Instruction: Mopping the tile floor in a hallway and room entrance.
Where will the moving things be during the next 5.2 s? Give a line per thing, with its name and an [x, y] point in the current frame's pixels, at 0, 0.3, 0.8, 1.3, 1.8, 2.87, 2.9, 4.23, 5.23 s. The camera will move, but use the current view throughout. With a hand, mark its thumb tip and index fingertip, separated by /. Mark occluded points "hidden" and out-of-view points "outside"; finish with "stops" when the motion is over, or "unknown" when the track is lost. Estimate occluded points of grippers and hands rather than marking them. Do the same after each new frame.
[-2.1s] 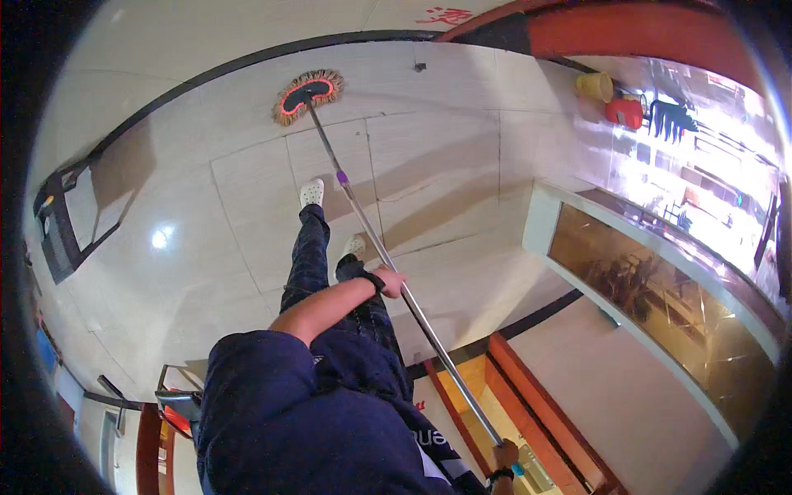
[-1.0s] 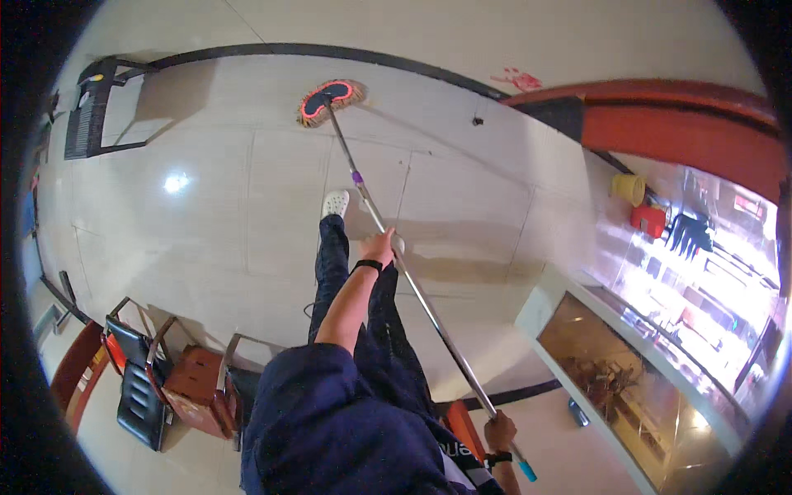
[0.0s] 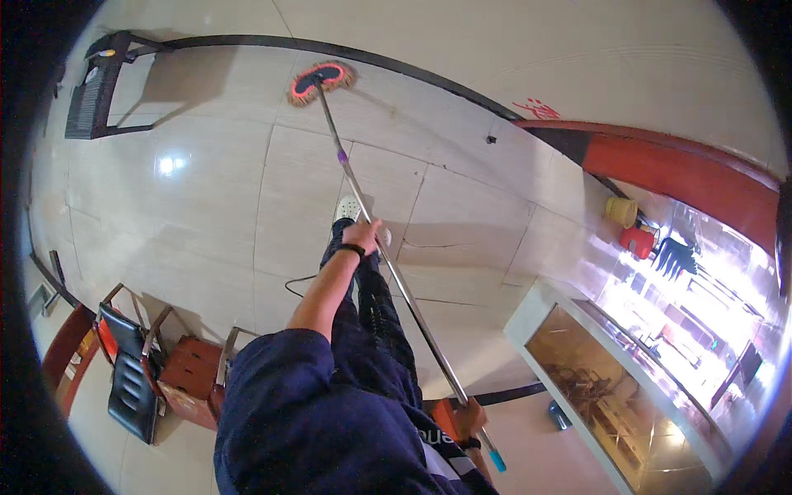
mop with metal handle and pink-rimmed fringed head: [354, 183] [340, 183] [369, 243] [294, 156] [332, 261] [278, 262] [280, 263] [256, 257] [210, 229]
left hand: [375, 238]/[377, 226] [364, 246]/[366, 237] [383, 289]/[386, 282] [310, 201]/[316, 188] [345, 306]/[350, 301] [294, 312]/[298, 315] [291, 315]/[295, 317] [245, 305]/[253, 305] [202, 280]/[207, 272]
right hand: [460, 405]/[465, 402] [436, 406]/[442, 401] [469, 450]/[479, 451] [396, 396]/[402, 397] [429, 473]/[437, 473] [383, 480]/[390, 474] [385, 481]/[393, 475] [321, 488]/[330, 488] [233, 443]/[241, 447]

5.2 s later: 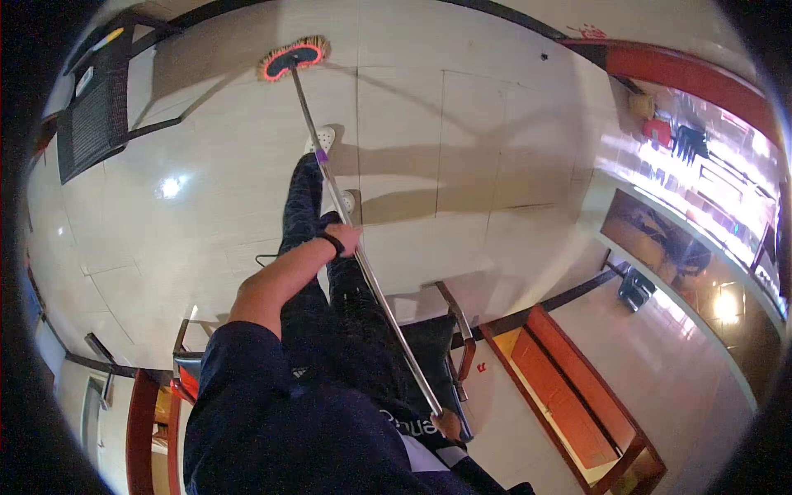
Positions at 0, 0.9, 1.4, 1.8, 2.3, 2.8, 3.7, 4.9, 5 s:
mop with metal handle and pink-rimmed fringed head: [333, 186] [294, 117] [320, 240] [299, 208] [277, 131] [315, 235] [155, 251] [54, 246] [49, 246]
left hand: [348, 245]/[349, 234] [313, 180]/[317, 168] [331, 310]/[337, 302] [313, 281]/[317, 271] [294, 202]/[296, 185] [348, 297]/[353, 281] [210, 271]/[201, 244] [72, 248]/[73, 235] [67, 248]/[67, 236]
right hand: [429, 412]/[436, 412] [391, 368]/[396, 371] [384, 442]/[391, 441] [373, 427]/[378, 429] [356, 376]/[365, 386] [457, 401]/[464, 398] [363, 363]/[362, 355] [65, 301]/[72, 294] [58, 300]/[64, 293]

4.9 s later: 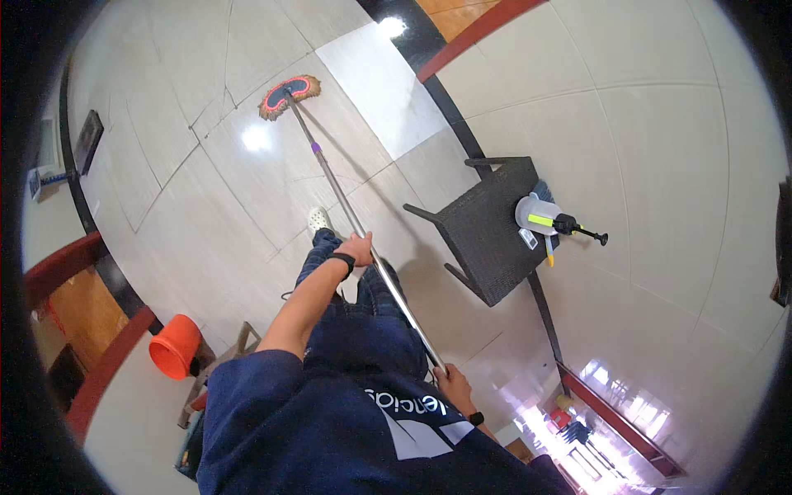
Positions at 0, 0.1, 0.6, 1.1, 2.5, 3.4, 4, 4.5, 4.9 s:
mop with metal handle and pink-rimmed fringed head: [333, 181] [322, 158] [287, 61] [257, 13] outside [210, 7] [207, 5] outside outside
left hand: [372, 257]/[367, 234] [359, 235]/[355, 211] [312, 128]/[316, 115] [273, 65]/[282, 58] [227, 2]/outside [179, 44]/[191, 46] [188, 41]/[190, 43] outside [199, 23]/[206, 21]
right hand: [438, 368]/[443, 368] [426, 354]/[432, 354] [379, 241]/[389, 244] [305, 114]/[321, 120] [192, 32]/[202, 37] [137, 129]/[145, 133] [130, 114]/[137, 120] [194, 7]/[201, 11] [148, 91]/[157, 92]

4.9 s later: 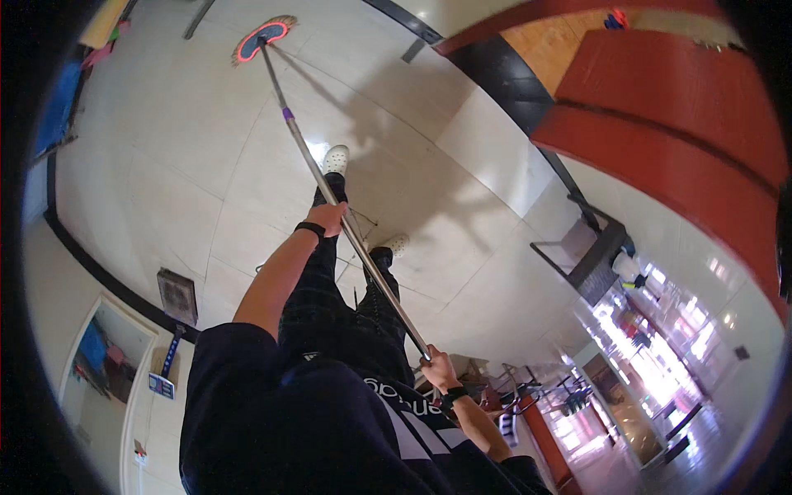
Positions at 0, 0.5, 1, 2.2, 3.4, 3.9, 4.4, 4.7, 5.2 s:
mop with metal handle and pink-rimmed fringed head: [307, 155] [372, 239] [456, 250] [581, 109] [539, 58] [519, 131] [522, 80] [534, 37] [499, 117]
left hand: [336, 223]/[339, 213] [379, 290]/[378, 284] [430, 304]/[436, 294] [548, 157]/[551, 153] [561, 76]/[562, 73] [546, 149]/[543, 153] [545, 79]/[541, 79] [542, 41]/[541, 39] [523, 126]/[514, 126]
right hand: [421, 359]/[425, 351] [431, 416]/[433, 411] [404, 423]/[406, 420] [531, 345]/[526, 349] [560, 217]/[558, 228] [558, 253]/[552, 269] [550, 251]/[552, 268] [566, 183]/[564, 194] [579, 314]/[579, 324]

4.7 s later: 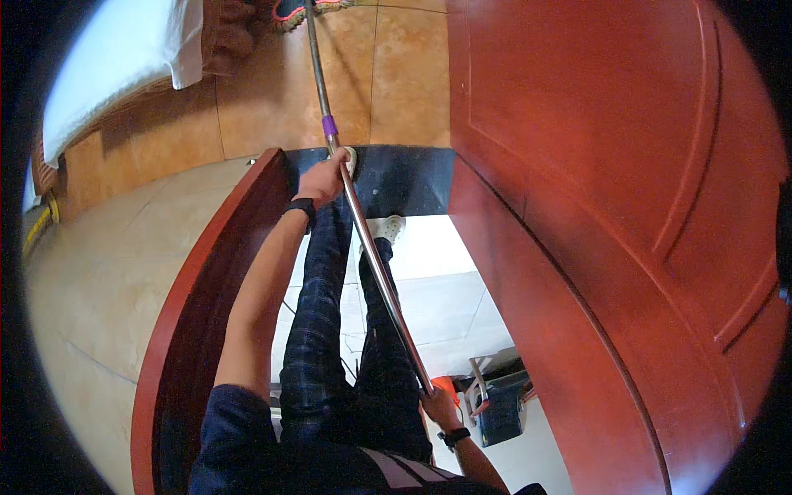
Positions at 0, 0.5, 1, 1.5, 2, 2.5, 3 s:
mop with metal handle and pink-rimmed fringed head: [339, 158] [379, 275] [355, 219] [332, 212] [352, 235] [294, 214] [329, 238]
left hand: [346, 177]/[345, 165] [393, 304]/[393, 290] [366, 246]/[359, 230] [352, 235]/[346, 219] [367, 260]/[360, 245] [318, 233]/[312, 219] [345, 258]/[338, 245]
right hand: [424, 395]/[429, 396] [472, 448]/[478, 450] [475, 417]/[479, 419] [486, 403]/[493, 405] [505, 411]/[513, 411] [485, 394]/[490, 382] [500, 411]/[509, 409]

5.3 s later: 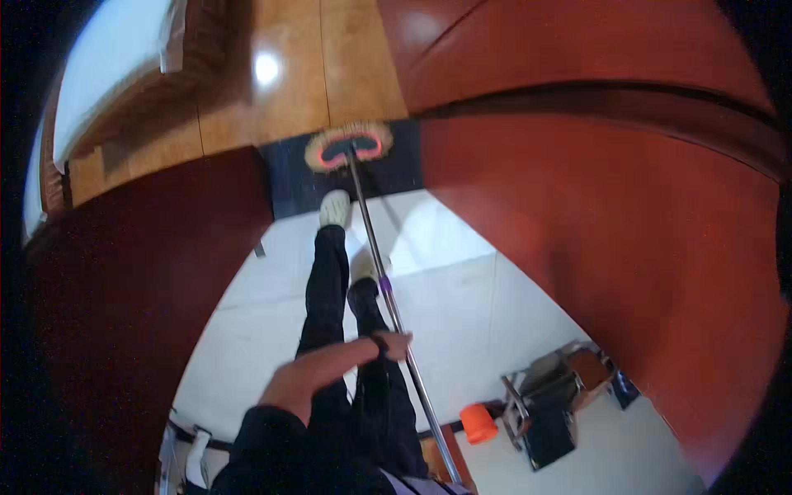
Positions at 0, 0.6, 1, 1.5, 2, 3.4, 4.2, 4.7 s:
mop with metal handle and pink-rimmed fringed head: [392, 307] [373, 228] [400, 301] [398, 300] [405, 298] [380, 347] [330, 257] [358, 318]
left hand: [398, 342]/[400, 330] [379, 266]/[381, 253] [403, 341]/[406, 329] [401, 343]/[404, 329] [407, 337]/[410, 324] [388, 381]/[391, 367] [343, 292]/[344, 278] [370, 349]/[370, 335]
right hand: [445, 462]/[450, 464] [420, 438]/[429, 444] [428, 469]/[435, 473] [411, 473]/[413, 475] [416, 467]/[419, 470] [447, 488]/[451, 491] [418, 435]/[424, 438] [446, 456]/[451, 458]

